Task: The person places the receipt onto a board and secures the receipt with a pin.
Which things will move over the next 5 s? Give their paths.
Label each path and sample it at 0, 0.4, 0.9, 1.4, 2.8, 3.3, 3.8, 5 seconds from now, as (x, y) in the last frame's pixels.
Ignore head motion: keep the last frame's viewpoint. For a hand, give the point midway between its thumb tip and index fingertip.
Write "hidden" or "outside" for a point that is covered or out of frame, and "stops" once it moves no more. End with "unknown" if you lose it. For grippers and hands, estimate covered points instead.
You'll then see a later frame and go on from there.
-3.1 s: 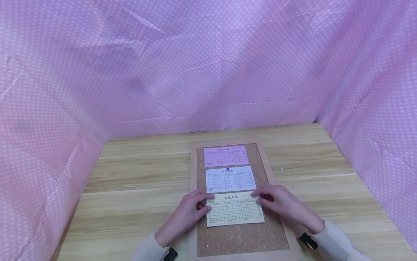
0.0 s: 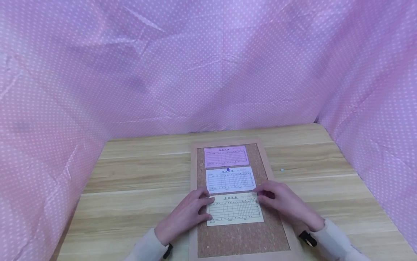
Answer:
light blue push pin: (282, 170) (282, 170) (282, 170) (282, 170) (282, 170) (282, 171) (282, 174) (273, 178)
right hand: (256, 198) (267, 184) (279, 173) (283, 168) (282, 171) (282, 172) (283, 174) (274, 178)

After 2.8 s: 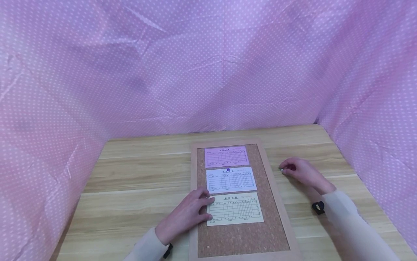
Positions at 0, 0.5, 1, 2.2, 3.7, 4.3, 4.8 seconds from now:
light blue push pin: (282, 170) (282, 171) (282, 174) (273, 178) (248, 185) (242, 189) (238, 191)
right hand: (282, 171) (282, 172) (283, 175) (274, 178) (249, 187) (242, 191) (238, 193)

